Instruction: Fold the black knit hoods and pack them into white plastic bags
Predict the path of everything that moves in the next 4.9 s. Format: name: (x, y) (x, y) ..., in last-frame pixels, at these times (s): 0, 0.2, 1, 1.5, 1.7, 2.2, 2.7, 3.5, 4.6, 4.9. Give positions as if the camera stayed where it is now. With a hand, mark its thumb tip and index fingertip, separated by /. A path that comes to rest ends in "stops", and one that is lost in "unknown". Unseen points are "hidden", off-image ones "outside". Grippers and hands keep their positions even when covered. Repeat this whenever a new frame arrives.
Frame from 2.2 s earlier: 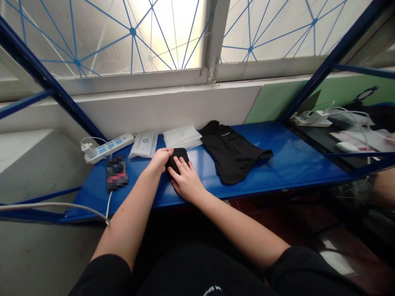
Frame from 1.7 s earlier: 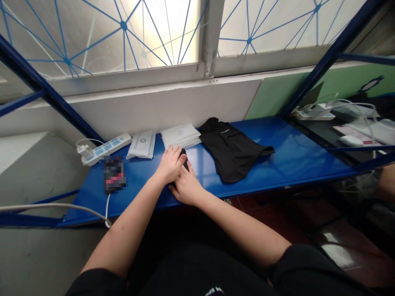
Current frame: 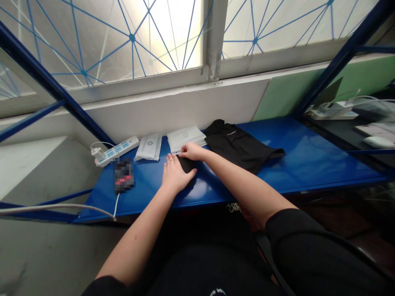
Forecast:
black knit hood: (187, 165) (185, 165) (187, 167) (187, 168) (190, 171) (183, 155) (187, 145) (198, 140) (197, 153) (198, 157)
left hand: (195, 170)/(175, 154) (193, 172)/(176, 158) (191, 174)/(178, 159) (185, 161)/(178, 159) (186, 158)/(180, 161) (175, 148)/(174, 150) unknown
right hand: (179, 156)/(183, 157) (180, 152)/(182, 155) (177, 152)/(179, 153) (187, 151)/(196, 160) (185, 155)/(193, 165) (177, 146)/(178, 147) (184, 130)/(185, 136) (197, 137)/(194, 134) (192, 148)/(189, 146) (190, 150)/(188, 143)

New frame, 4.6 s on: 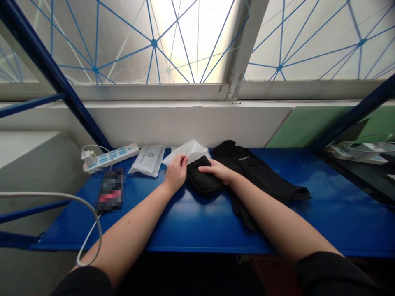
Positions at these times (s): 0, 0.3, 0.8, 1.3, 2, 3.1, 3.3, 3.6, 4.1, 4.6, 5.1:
black knit hood: (204, 177) (204, 182) (205, 178) (201, 170) (200, 168) hidden hidden hidden hidden hidden hidden
white plastic bag: (187, 153) (188, 153) (189, 154) (195, 150) (196, 149) (199, 159) (196, 172) (194, 179) (192, 185) (186, 183) (184, 183)
left hand: (186, 159)/(188, 161) (196, 167)/(198, 168) (197, 168)/(200, 167) (188, 163)/(192, 161) (184, 163)/(189, 158) (210, 180)/(204, 179) (202, 171)/(200, 159) (200, 171)/(196, 153) (199, 177)/(200, 164) (193, 171)/(188, 160) (194, 177)/(194, 163)
right hand: (199, 169)/(195, 165) (196, 171)/(194, 162) (198, 165)/(197, 154) (203, 158)/(201, 159) (199, 166)/(199, 159) (199, 168)/(196, 165) (197, 178)/(190, 171) (198, 187)/(191, 182) (203, 194)/(207, 195) (193, 194)/(197, 194) (192, 194)/(190, 181)

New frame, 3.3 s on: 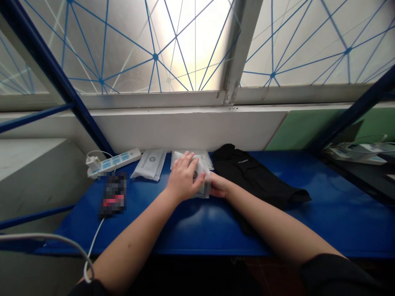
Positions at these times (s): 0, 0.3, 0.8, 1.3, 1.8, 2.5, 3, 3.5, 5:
white plastic bag: (196, 175) (194, 182) (193, 188) (187, 186) (185, 186) (184, 187) (183, 197) stops
left hand: (202, 175)/(200, 162) (200, 174)/(196, 157) (200, 180)/(200, 168) (194, 174)/(189, 164) (195, 181)/(195, 167) (194, 179)/(198, 170) (196, 186)/(195, 173) (197, 187)/(195, 173) (193, 184)/(192, 173)
right hand: (198, 181)/(191, 174) (199, 190)/(192, 185) (204, 197)/(208, 199) (195, 197)/(198, 198) (194, 197)/(191, 185) (197, 173)/(196, 168) (196, 176)/(194, 173) (199, 176)/(195, 177) (206, 211)/(204, 210)

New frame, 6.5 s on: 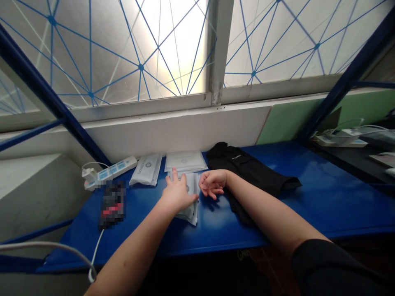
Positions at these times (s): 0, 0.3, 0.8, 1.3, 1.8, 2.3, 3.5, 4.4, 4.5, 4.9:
white plastic bag: (185, 197) (184, 196) (165, 162) (160, 168) stops
stack of white plastic bags: (186, 161) (184, 161) (194, 161) (202, 162) (194, 161) stops
black knit hood: (249, 173) (249, 173) (249, 173) (249, 173) (249, 173) (263, 178) (208, 191) (250, 186) (247, 185) (216, 191)
left hand: (198, 194)/(185, 176) (195, 193)/(188, 175) (175, 168)/(168, 151) (175, 167)/(167, 159) (172, 167)/(169, 162) (192, 177)/(192, 169) (190, 182)/(193, 172) (193, 180)/(192, 171) stops
right hand: (203, 185)/(203, 191) (198, 170)/(196, 168) (206, 168)/(209, 169) (219, 169)/(220, 170) (206, 166)/(209, 165) (226, 164)/(230, 156) (209, 163)/(217, 161) (224, 160)/(228, 166) (226, 151)/(230, 159) (210, 152)/(214, 157)

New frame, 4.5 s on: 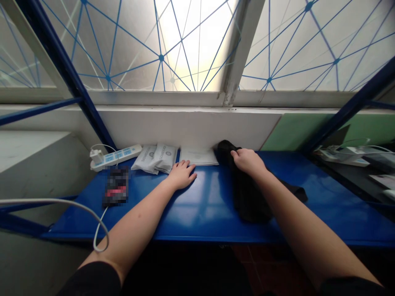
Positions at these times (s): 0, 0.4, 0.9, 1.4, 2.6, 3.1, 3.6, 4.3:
black knit hood: (253, 183) (224, 184) (270, 162) (248, 168) (246, 167) (249, 191) (247, 186) (248, 185)
right hand: (232, 152)/(235, 160) (216, 150)/(220, 156) (274, 131)/(279, 137) (242, 148)/(245, 153) (254, 186)/(253, 189) (224, 170)/(231, 166) (239, 163)/(244, 165) (243, 160)/(245, 162)

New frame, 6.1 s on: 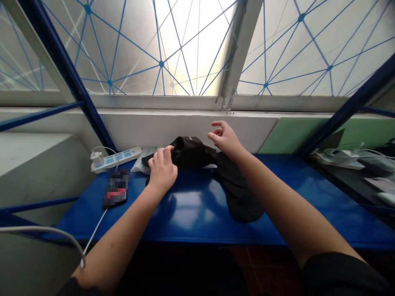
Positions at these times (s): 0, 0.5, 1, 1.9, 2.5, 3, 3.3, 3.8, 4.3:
black knit hood: (188, 155) (180, 164) (192, 171) (192, 194) (190, 187) (187, 189) (190, 177) (190, 202) (190, 168)
left hand: (172, 165)/(172, 150) (156, 170)/(155, 163) (150, 155)/(147, 145) (159, 220)/(159, 215) (146, 169)/(146, 165) (160, 161)/(158, 159) (150, 179)/(150, 176) (146, 198)/(147, 195) (140, 134)/(139, 134)
right hand: (206, 138)/(208, 131) (208, 165)/(205, 165) (230, 141)/(229, 140) (235, 210)/(230, 209) (236, 170)/(237, 174) (224, 163)/(226, 168) (236, 187)/(231, 184) (241, 205)/(236, 203) (247, 154)/(247, 161)

